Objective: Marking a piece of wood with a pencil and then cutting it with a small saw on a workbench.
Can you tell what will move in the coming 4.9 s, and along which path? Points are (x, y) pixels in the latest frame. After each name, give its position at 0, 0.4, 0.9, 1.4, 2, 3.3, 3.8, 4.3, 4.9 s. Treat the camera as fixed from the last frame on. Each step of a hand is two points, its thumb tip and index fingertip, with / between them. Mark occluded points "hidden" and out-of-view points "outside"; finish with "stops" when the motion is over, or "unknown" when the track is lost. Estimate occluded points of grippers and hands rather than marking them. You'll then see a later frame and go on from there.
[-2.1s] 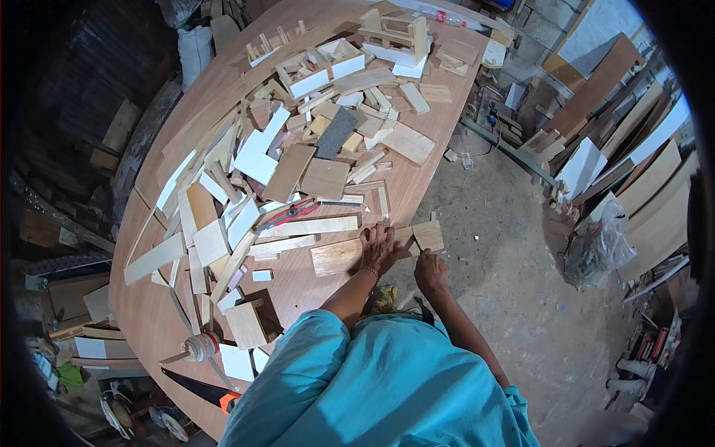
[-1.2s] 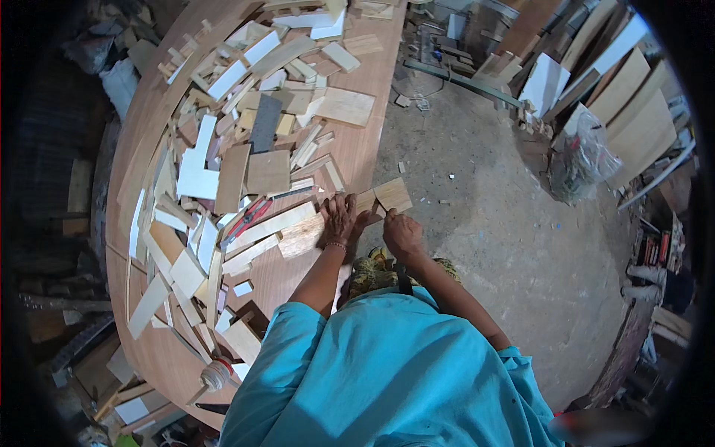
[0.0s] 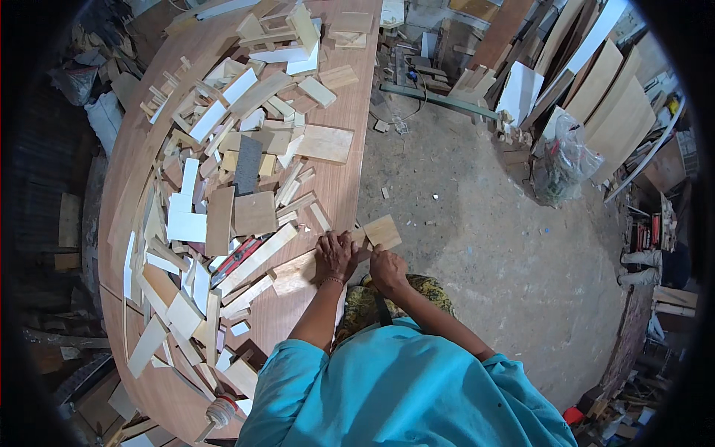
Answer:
light wooden plank: (336, 254) (334, 251) (334, 247) (333, 249) (332, 248) (329, 239) (351, 227) (327, 226) (336, 239)
small thin-bladed saw: (370, 242) (372, 243) (374, 242) (374, 247) (376, 247) (391, 206) (401, 176) (401, 184) (385, 213)
left hand: (356, 244)/(346, 236) (352, 237)/(343, 228) (351, 234)/(340, 223) (358, 243)/(345, 222) (356, 242)/(341, 222) (351, 229)/(342, 217) (350, 206)/(343, 209) (349, 209)/(341, 202) (361, 220)/(352, 210)
right hand: (375, 255)/(379, 256) (378, 255)/(382, 257) (387, 262)/(390, 264) (384, 263)/(388, 265) (392, 276)/(395, 267) (399, 244)/(407, 243) (402, 226)/(407, 226) (408, 231)/(411, 229) (398, 256)/(404, 257)

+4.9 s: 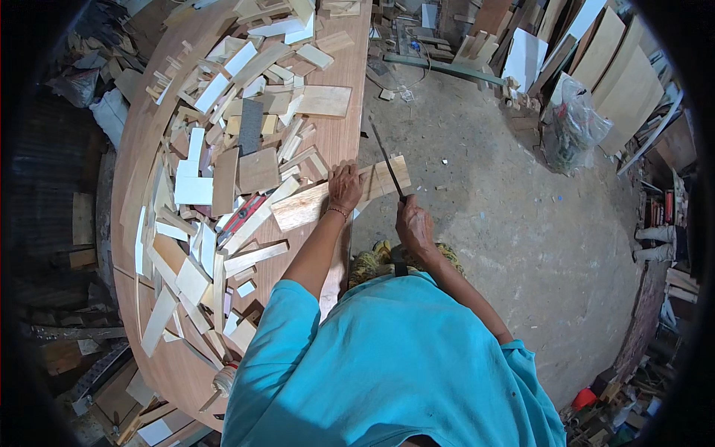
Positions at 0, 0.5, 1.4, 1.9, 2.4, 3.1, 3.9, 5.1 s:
small thin-bladed saw: (388, 162) (384, 170) (379, 175) (380, 180) (382, 185) (379, 182) (371, 181) (379, 196)
left hand: (366, 173)/(356, 164) (369, 168)/(361, 170) (372, 168)/(361, 171) (371, 170)/(360, 175) (370, 169)/(360, 174) (366, 174)/(357, 174) (365, 190)/(358, 182) (363, 190)/(357, 181)
right hand: (402, 204)/(409, 206) (398, 205)/(403, 209) (391, 197)/(393, 201) (394, 213)/(398, 214) (395, 208)/(399, 216) (397, 212)/(401, 222) (377, 195)/(383, 202) (395, 222)/(397, 224)

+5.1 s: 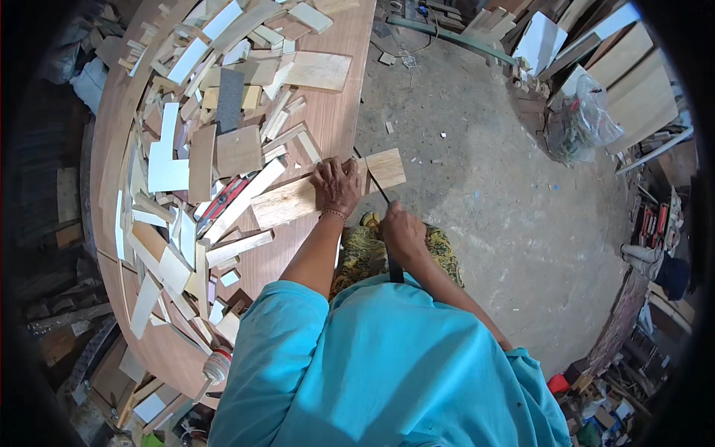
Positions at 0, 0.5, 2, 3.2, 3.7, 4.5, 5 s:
small thin-bladed saw: (375, 182) (373, 182) (367, 182) (371, 197) (366, 187) (369, 183) (372, 198)
left hand: (357, 173)/(351, 162) (359, 174)/(351, 166) (350, 178)/(343, 163) (355, 194)/(342, 167) stops
right hand: (391, 213)/(393, 214) (385, 208)/(388, 210) (379, 207)/(382, 210) (379, 226)/(382, 229) (373, 219)/(377, 218) (371, 203)/(374, 205) (384, 232)/(386, 234)

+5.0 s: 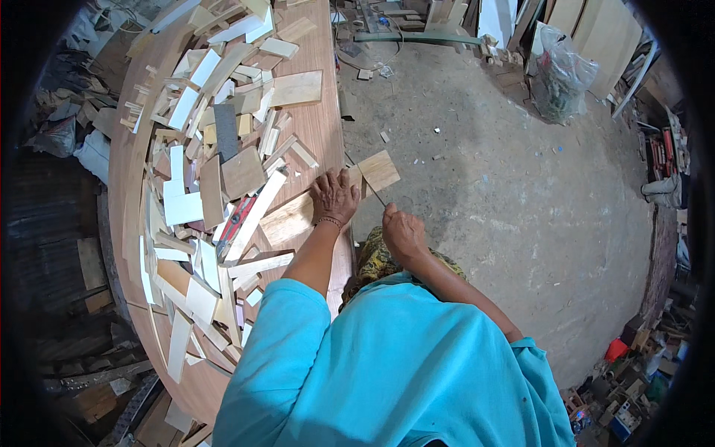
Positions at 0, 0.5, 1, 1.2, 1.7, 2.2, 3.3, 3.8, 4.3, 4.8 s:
small thin-bladed saw: (370, 188) (364, 171) (365, 170) (366, 186) (367, 186) (368, 185) (365, 172) (364, 172) (365, 178) (371, 181)
left hand: (354, 188)/(342, 171) (353, 181)/(339, 166) (355, 182)/(341, 167) (352, 185)/(338, 170) (352, 186)/(340, 170) (353, 187)/(342, 172) (354, 185)/(344, 172) (352, 183)/(340, 169) (350, 181)/(336, 170) (316, 185)/(288, 185)
right hand: (389, 216)/(392, 219) (376, 188)/(379, 190) (374, 189)/(377, 188) (385, 209)/(388, 211) (385, 210)/(388, 211) (387, 211)/(389, 212) (373, 192)/(377, 195) (376, 194)/(379, 195) (379, 198)/(383, 199) (381, 190)/(389, 196)

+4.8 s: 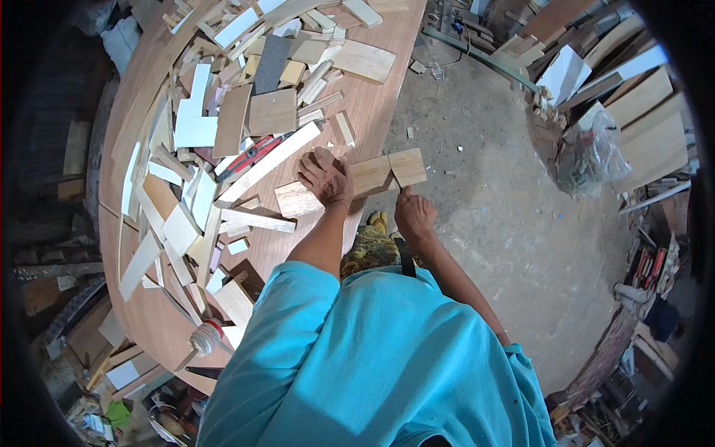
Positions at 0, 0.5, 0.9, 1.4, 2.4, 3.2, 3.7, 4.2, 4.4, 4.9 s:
right hand: (403, 193)/(406, 202) (402, 200)/(407, 205) (397, 203)/(405, 208) (403, 201)/(406, 212) (401, 191)/(404, 196) (403, 203)/(406, 208) (404, 197)/(406, 200) (408, 216)/(412, 222) (404, 202)/(408, 204) (405, 195)/(406, 202)

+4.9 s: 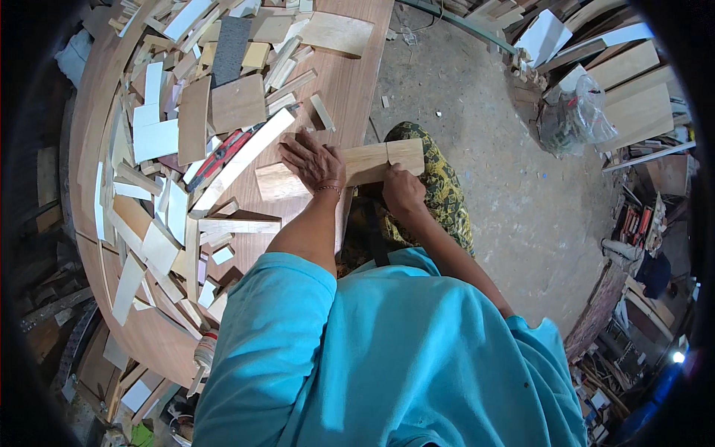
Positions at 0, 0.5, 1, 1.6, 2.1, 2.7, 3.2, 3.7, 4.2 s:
left hand: (325, 147)/(297, 130) (319, 145)/(295, 129) (341, 144)/(323, 124) (359, 157)/(352, 139) stops
right hand: (393, 177)/(395, 183) (401, 191)/(404, 198) (403, 188)/(403, 194) (395, 194)/(397, 198) (399, 207)/(401, 208) (390, 180)/(392, 185) (391, 182)/(393, 185) (389, 184)/(393, 186) (393, 195)/(397, 199)

